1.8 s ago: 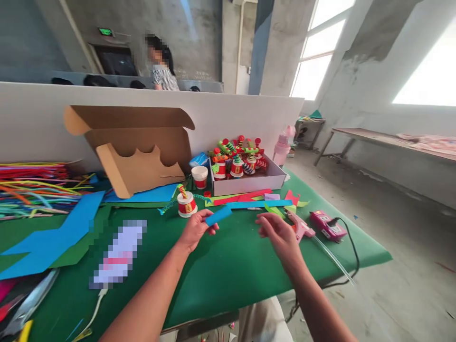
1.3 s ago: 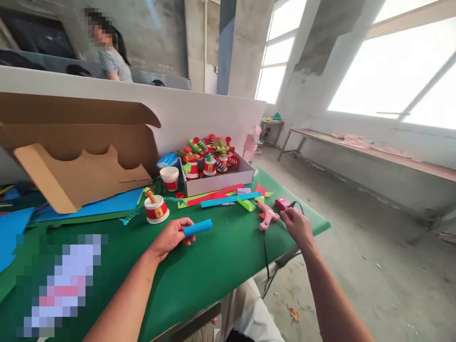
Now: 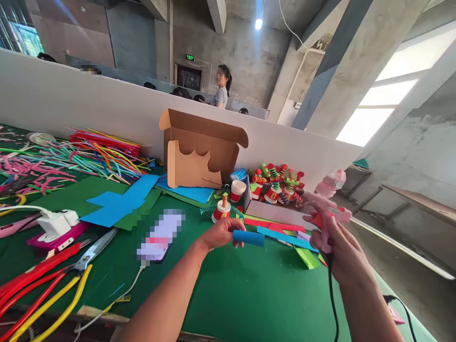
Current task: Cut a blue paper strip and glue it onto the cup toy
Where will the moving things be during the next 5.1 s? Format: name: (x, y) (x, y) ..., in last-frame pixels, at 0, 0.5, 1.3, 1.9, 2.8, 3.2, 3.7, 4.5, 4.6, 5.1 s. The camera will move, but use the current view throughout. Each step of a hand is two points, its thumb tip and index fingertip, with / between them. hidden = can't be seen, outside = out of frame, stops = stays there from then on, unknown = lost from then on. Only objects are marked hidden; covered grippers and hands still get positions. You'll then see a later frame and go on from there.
blue paper tube: (249, 237) (233, 251) stops
pink hot glue gun: (328, 215) (315, 229) (414, 304) (383, 310) (367, 309) (361, 309) (350, 301) (348, 301) (357, 305) (373, 315)
red and white cup toy with paper springs: (222, 211) (222, 213) (240, 240) (254, 287) (256, 288) (258, 289) (256, 286) (252, 286) (253, 285) (248, 281)
left hand: (244, 239)/(245, 238) (218, 222)/(221, 218) (249, 243)/(241, 219) (255, 270)/(248, 244) (257, 265)/(247, 253) (257, 270)/(260, 271) (255, 263)/(259, 253) (259, 265)/(252, 252) (253, 263)/(245, 258) (254, 284)/(241, 257)
right hand: (328, 213)/(310, 216) (306, 228)/(305, 249) (382, 292)/(340, 284) (363, 303)/(321, 290) (353, 307)/(316, 303) (348, 306)/(311, 300) (329, 297)/(305, 302) (332, 297)/(308, 303) (338, 300)/(313, 308) (347, 306)/(319, 311)

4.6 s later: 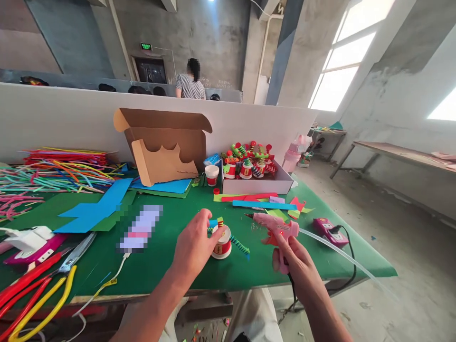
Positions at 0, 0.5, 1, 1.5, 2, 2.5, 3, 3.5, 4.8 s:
pink hot glue gun: (280, 228) (286, 230) (294, 233) (292, 237) (282, 235) (277, 235) (265, 238) stops
red and white cup toy with paper springs: (222, 243) (221, 242) (223, 243) (226, 248) (233, 249) (237, 252) stops
left hand: (219, 226)/(211, 224) (225, 243)/(210, 225) (224, 240)/(212, 205) (214, 242)/(228, 211) (233, 231)/(226, 224) (228, 232)/(223, 225) (230, 235)/(222, 226) stops
right hand: (278, 232)/(268, 245) (283, 233)/(272, 246) (292, 236)/(278, 244) (293, 240)/(276, 243) (284, 238)/(267, 246) (279, 237)/(264, 244) (265, 247)/(260, 257) stops

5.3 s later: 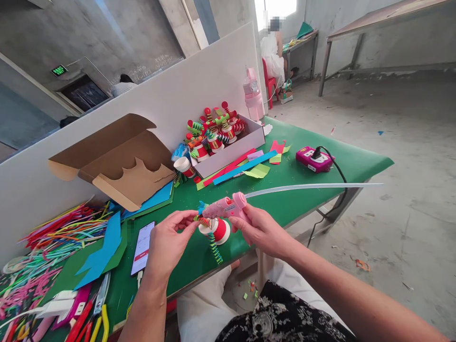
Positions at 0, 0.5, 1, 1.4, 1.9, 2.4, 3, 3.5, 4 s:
pink hot glue gun: (229, 207) (229, 206) (230, 206) (234, 204) (243, 202) (252, 201) (284, 187) (279, 183) (256, 194)
red and white cup toy with paper springs: (217, 230) (217, 230) (217, 230) (216, 229) (216, 228) (216, 229) (210, 231) (207, 232) (207, 233)
left hand: (202, 218)/(199, 213) (202, 219)/(199, 214) (202, 221)/(199, 216) (200, 219)/(200, 214) (198, 223)/(206, 218) (196, 224)/(205, 216) (165, 218)/(170, 208) (196, 221)/(202, 204) (200, 219)/(201, 214)
right hand: (230, 216)/(236, 227) (230, 215)/(238, 226) (229, 214)/(238, 227) (230, 209)/(239, 225) (241, 202)/(243, 223) (249, 202)/(251, 222) (279, 190)/(284, 204) (275, 185)/(279, 198) (251, 198)/(255, 211)

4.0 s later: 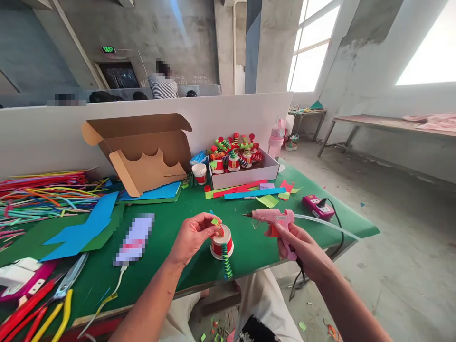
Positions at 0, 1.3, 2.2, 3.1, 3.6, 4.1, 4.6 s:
pink hot glue gun: (277, 219) (243, 219) (243, 219) (244, 218) (251, 219) (258, 219) (271, 219)
left hand: (223, 226)/(220, 222) (218, 223)/(213, 217) (218, 223)/(214, 218) (219, 224)/(214, 217) (220, 224)/(216, 217) (219, 226)/(220, 220) (220, 217)/(220, 222)
right hand: (276, 222)/(269, 235) (241, 228)/(243, 236) (241, 228)/(243, 236) (241, 228)/(243, 233) (249, 222)/(246, 236) (257, 222)/(251, 233) (272, 222)/(262, 232)

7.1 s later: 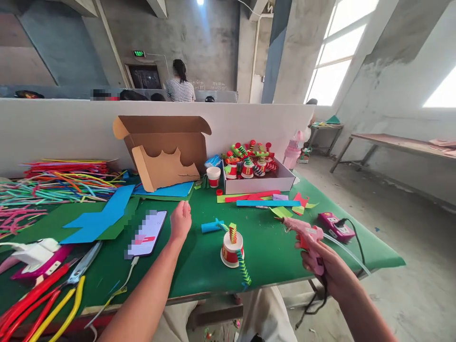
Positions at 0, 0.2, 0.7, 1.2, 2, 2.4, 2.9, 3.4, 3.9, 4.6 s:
pink hot glue gun: (306, 233) (302, 229) (280, 221) (279, 232) (273, 234) (272, 233) (272, 233) (272, 233) (274, 225) (300, 227)
right hand: (301, 234)/(299, 241) (298, 229)/(299, 240) (277, 225)/(276, 242) (278, 244)/(278, 254) (274, 246)/(281, 260) (273, 245)/(278, 256) (272, 244)/(282, 258) (272, 244)/(283, 260) (274, 229)/(270, 247) (292, 232)/(296, 242)

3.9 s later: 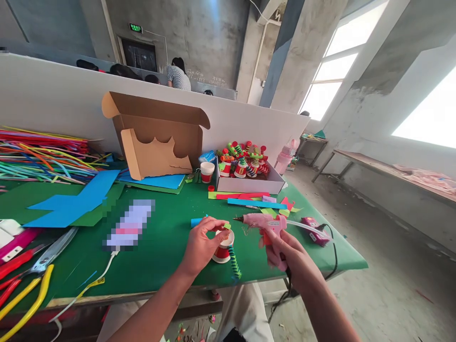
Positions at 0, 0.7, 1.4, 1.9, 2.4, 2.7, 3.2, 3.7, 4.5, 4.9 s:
blue paper tube: (197, 222) (197, 222) (197, 222) (198, 227) (202, 228) (195, 201) (228, 188) (225, 198) (226, 202) (222, 207)
pink hot glue gun: (269, 224) (290, 229) (285, 236) stops
left hand: (230, 228)/(229, 226) (228, 228)/(228, 224) (227, 230)/(226, 221) (195, 217)/(203, 214) (199, 232)/(197, 228) (199, 205)/(195, 199) (225, 194)/(223, 198) (223, 203)/(224, 193) (228, 207)/(224, 196) (223, 214)/(219, 203)
right hand: (269, 228)/(262, 246) (282, 233)/(284, 243) (221, 247)/(231, 229) (221, 247)/(221, 228) (220, 245)/(221, 227) (235, 225)/(234, 208) (223, 191)/(227, 187) (228, 193)/(225, 198) (232, 202)/(225, 197) (225, 228)/(224, 213)

